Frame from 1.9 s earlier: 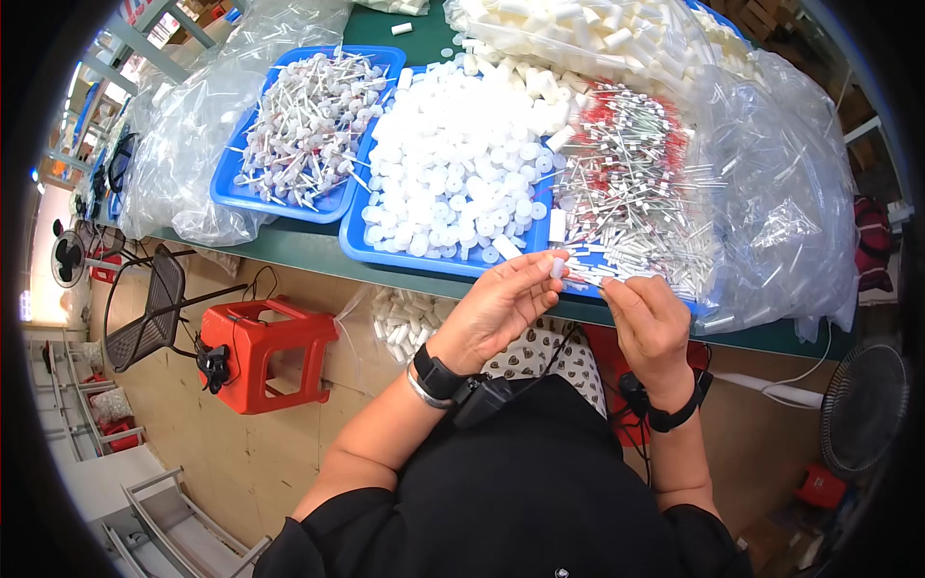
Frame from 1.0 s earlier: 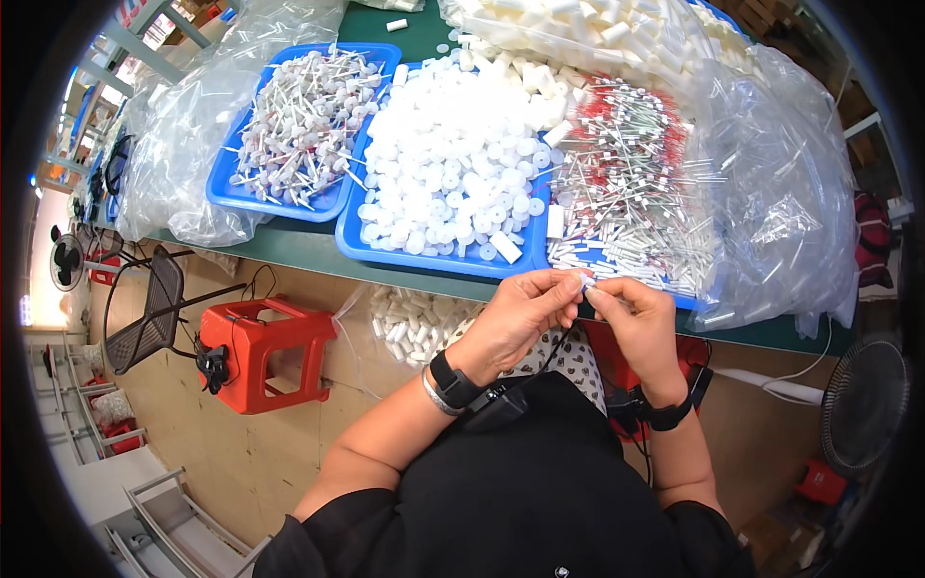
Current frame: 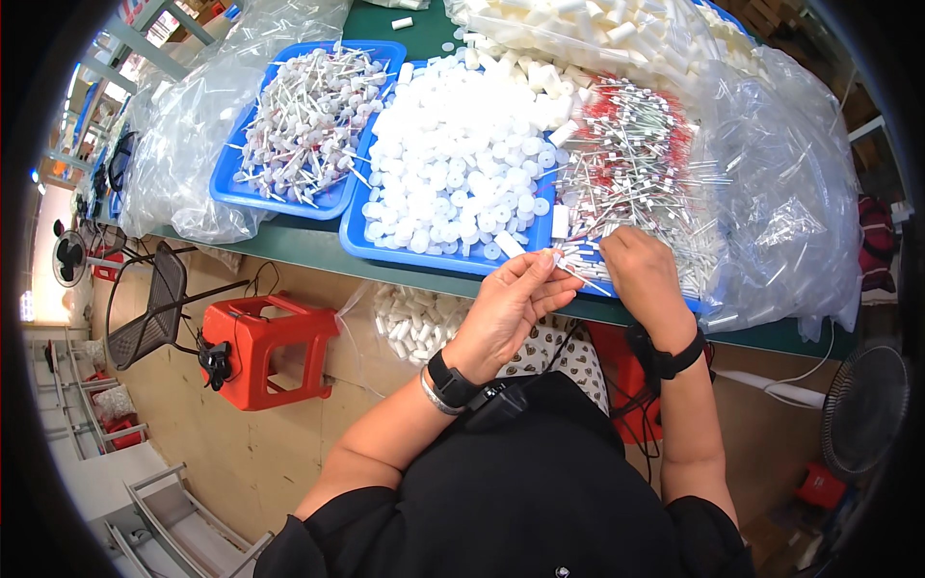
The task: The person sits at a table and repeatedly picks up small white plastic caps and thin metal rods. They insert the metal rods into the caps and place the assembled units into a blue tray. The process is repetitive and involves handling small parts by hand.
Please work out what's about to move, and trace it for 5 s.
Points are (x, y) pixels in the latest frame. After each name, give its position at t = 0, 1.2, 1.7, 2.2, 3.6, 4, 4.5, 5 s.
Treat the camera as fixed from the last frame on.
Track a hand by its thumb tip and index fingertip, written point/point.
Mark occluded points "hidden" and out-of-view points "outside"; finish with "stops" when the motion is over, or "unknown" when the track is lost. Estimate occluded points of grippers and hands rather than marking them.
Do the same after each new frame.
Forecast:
small white plastic cap: (554, 257) (573, 268) hidden hidden hidden hidden hidden hidden
small white plastic cap: hidden hidden hidden hidden (576, 268) (562, 258) (536, 239) (535, 236)
thin metal rod with white tip: hidden hidden hidden hidden (588, 274) (577, 269) (564, 255) (561, 247)
left hand: (546, 255)/(561, 260) (566, 271)/(577, 262) (392, 158)/(380, 132) (499, 223)/(501, 209) (561, 267)/(577, 260) (546, 255)/(561, 254) (524, 239)/(537, 233) (524, 237)/(534, 227)
right hand: (611, 256)/(612, 251) (595, 277)/(578, 280) (612, 244)/(608, 232) (615, 245)/(623, 240) (597, 283)/(602, 281) (590, 272)/(585, 269) (587, 258)/(579, 251) (596, 267)/(599, 261)

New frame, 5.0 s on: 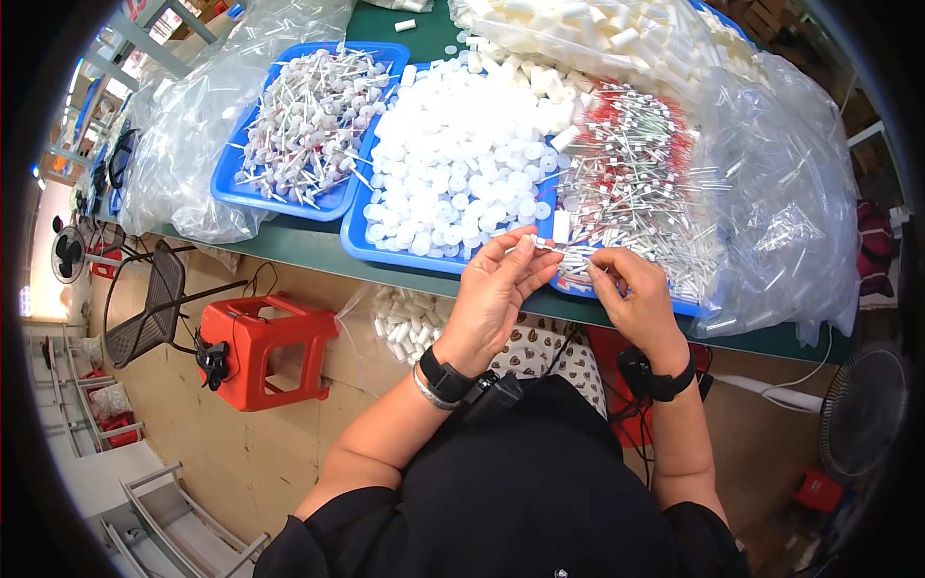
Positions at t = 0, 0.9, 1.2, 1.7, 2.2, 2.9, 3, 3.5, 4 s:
small white plastic cap: (535, 240) (560, 260) hidden hidden hidden hidden hidden hidden hidden
thin metal rod with white tip: (561, 251) (571, 267) hidden hidden hidden hidden hidden hidden hidden
small white plastic cap: hidden hidden hidden hidden hidden (553, 258) (556, 258) (558, 258) (575, 266)
left hand: (524, 240)/(534, 231) (553, 268)/(564, 249) (386, 155)/(402, 142) (509, 231)/(517, 205) (504, 218)/(506, 201) (539, 244)/(558, 244) (541, 246)/(560, 245) (548, 246)/(563, 246) (560, 261)/(580, 263)
right hand: (596, 271)/(599, 265) (583, 266)/(572, 283) (615, 242)/(604, 243) (626, 242)/(615, 231) (617, 229)/(607, 220) (608, 276)/(615, 272) (609, 280)/(616, 275) (610, 284)/(616, 278) (588, 278)/(594, 276)

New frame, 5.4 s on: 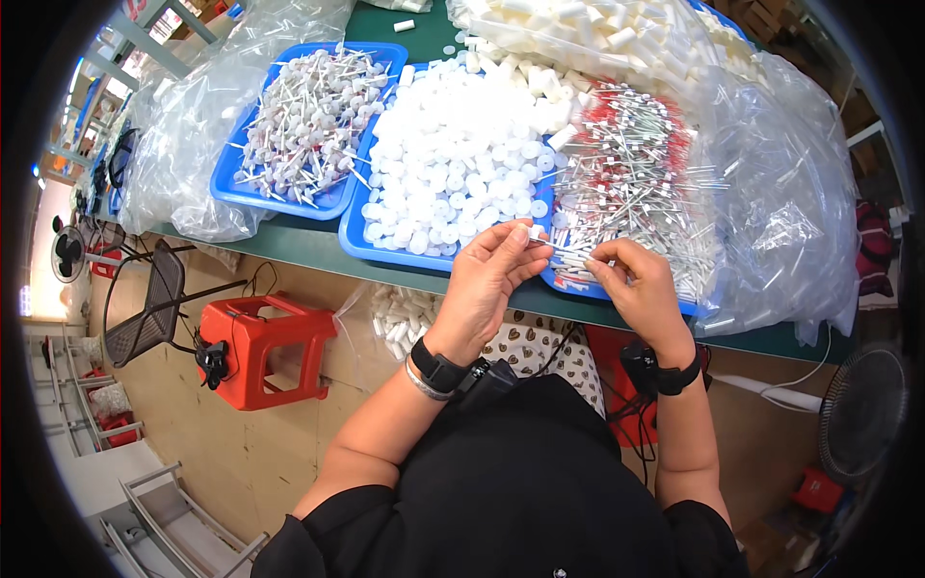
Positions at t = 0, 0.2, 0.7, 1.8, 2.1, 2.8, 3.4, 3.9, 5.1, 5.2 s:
small white plastic cap: hidden hidden hidden hidden (498, 209) (550, 256) (552, 261) (571, 269) (534, 234) (536, 234)
thin metal rod with white tip: hidden hidden hidden hidden (598, 250) (586, 269) (585, 267) (581, 274) (560, 252) (562, 253)
left hand: (520, 229)/(530, 224) (520, 230)/(531, 224) (521, 233)/(533, 227) (487, 235)/(492, 216) (502, 220)/(503, 203) (538, 255)/(554, 242) (540, 255)/(555, 246) (555, 266)/(571, 260) (515, 233)/(529, 228) (518, 232)/(533, 228)
right hand: (594, 265)/(600, 259) (596, 266)/(600, 259) (593, 266)/(602, 261) (611, 244)/(611, 233) (612, 256)/(616, 248) (602, 280)/(607, 278) (604, 278)/(610, 272) (588, 283)/(591, 288) (594, 271)/(598, 263) (594, 272)/(598, 264)

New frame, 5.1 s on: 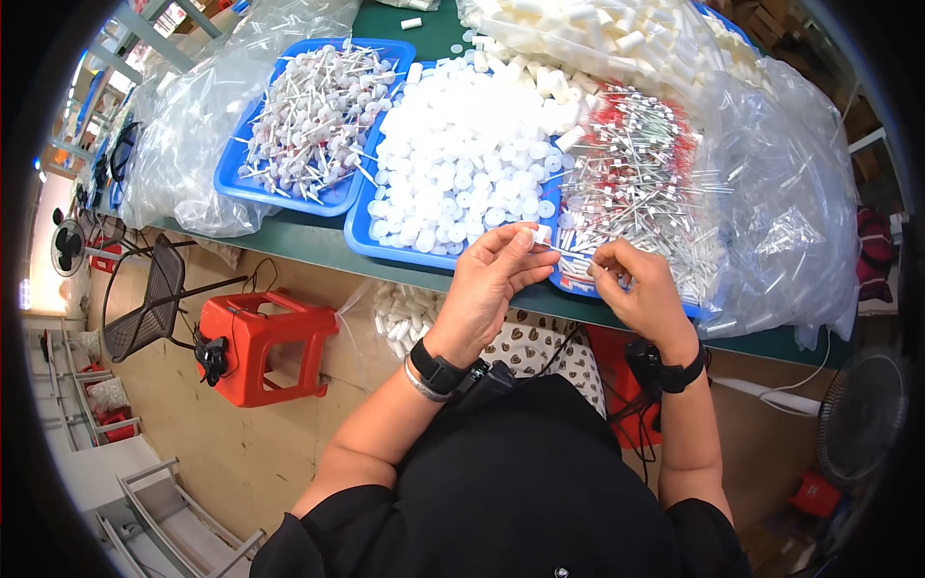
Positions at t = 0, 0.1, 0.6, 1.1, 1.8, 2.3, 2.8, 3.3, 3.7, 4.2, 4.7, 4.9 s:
small white plastic cap: (541, 234) (542, 234) (568, 260) hidden hidden hidden hidden hidden hidden hidden hidden hidden
thin metal rod with white tip: (567, 253) (568, 253) (578, 267) hidden hidden hidden hidden hidden hidden hidden hidden hidden
small white plastic cap: hidden hidden hidden hidden hidden hidden (553, 259) (560, 262) (569, 269) (575, 276) (564, 264) (535, 245)
thin metal rod with white tip: hidden hidden hidden hidden hidden (661, 244) (631, 258) (627, 264) (629, 269) (588, 282) (583, 288) (563, 271)
left hand: (522, 232)/(535, 228) (525, 232)/(539, 229) (559, 264)/(570, 249) (312, 111)/(290, 92) (498, 238)/(506, 227) (480, 230)/(483, 219) (541, 252)/(556, 249) (543, 252)/(564, 258) (553, 261)/(571, 259) (563, 272)/(578, 270) (544, 259)/(563, 256) (520, 240)/(537, 236)
right hand: (599, 272)/(603, 264) (599, 273)/(603, 265) (591, 260)/(576, 284) (667, 265)/(666, 254) (650, 257)/(651, 249) (657, 246)/(645, 234) (629, 261)/(615, 256) (623, 265)/(611, 258) (616, 274)/(610, 260) (594, 292)/(591, 293) (596, 278)/(588, 275) (634, 258)/(632, 251)

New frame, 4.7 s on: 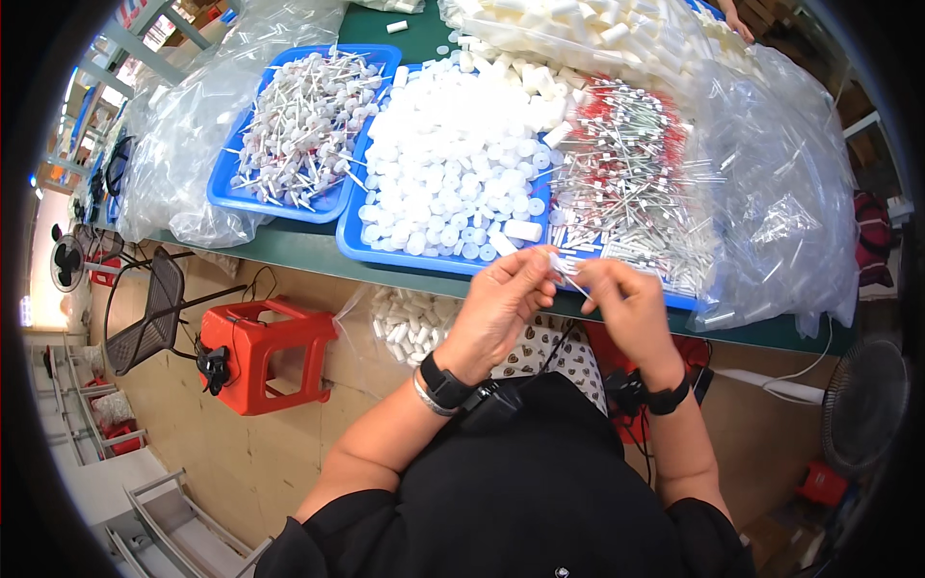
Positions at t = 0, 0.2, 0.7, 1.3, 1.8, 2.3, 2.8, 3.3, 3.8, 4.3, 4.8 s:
small white plastic cap: (556, 262) (527, 243) (539, 249) (537, 242) (536, 243) (539, 245) hidden hidden hidden hidden hidden
thin metal rod with white tip: (577, 285) (556, 268) (566, 272) (563, 255) (562, 258) (564, 259) hidden hidden hidden hidden hidden
left hand: (536, 256)/(555, 253) (511, 239)/(529, 234) (526, 245)/(542, 240) (522, 239)/(537, 233) (519, 239)/(536, 233) (525, 243)/(540, 236) (502, 222)/(509, 208) (481, 238)/(486, 212) (478, 228)/(478, 213) (537, 250)/(551, 253) (545, 253)/(567, 252)
right hand: (589, 274)/(581, 271) (628, 253)/(626, 246) (627, 249)/(627, 250) (598, 273)/(599, 265) (597, 276)/(601, 268) (594, 274)/(597, 266) (587, 262)/(569, 260) (644, 266)/(640, 260) (647, 252)/(649, 252) (633, 256)/(625, 243) (627, 255)/(618, 243)

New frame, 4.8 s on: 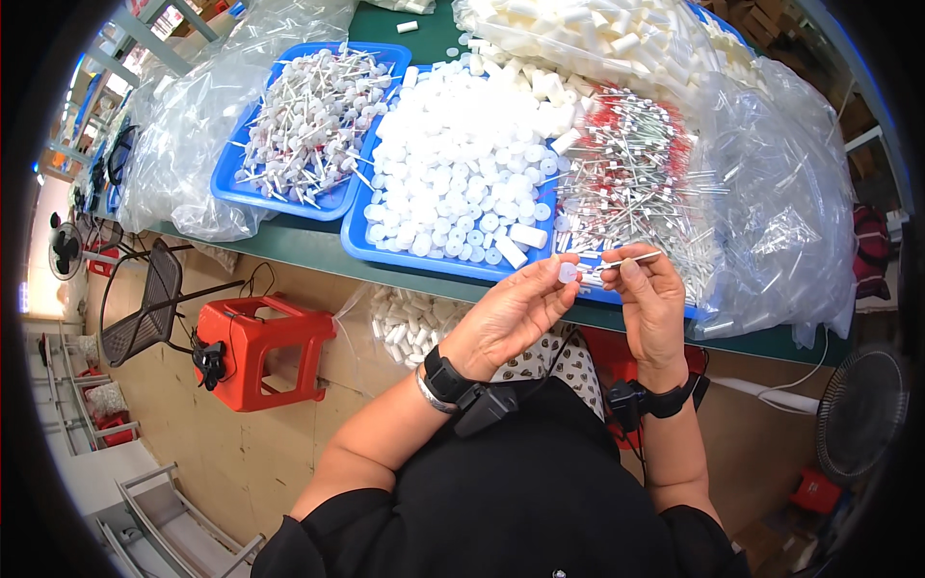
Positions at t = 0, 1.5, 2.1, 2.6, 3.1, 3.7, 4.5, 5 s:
small white plastic cap: (568, 272) (542, 252) (548, 248) (551, 253) (569, 263) hidden hidden hidden
thin metal rod with white tip: (629, 260) (567, 270) (575, 259) (575, 263) (577, 272) hidden hidden hidden
left hand: (550, 258)/(571, 258) (530, 248)/(546, 247) (533, 243)/(549, 238) (539, 250)/(552, 244) (552, 265)/(563, 253) (596, 287)/(602, 278) (673, 230)/(669, 216) (616, 233)/(624, 219)
right hand: (631, 263)/(622, 251) (617, 275)/(614, 268) (614, 275)/(617, 264) (612, 279)/(610, 268) (589, 272)/(575, 270) (717, 274)/(718, 267) (685, 275)/(685, 258) (669, 269)/(660, 236)

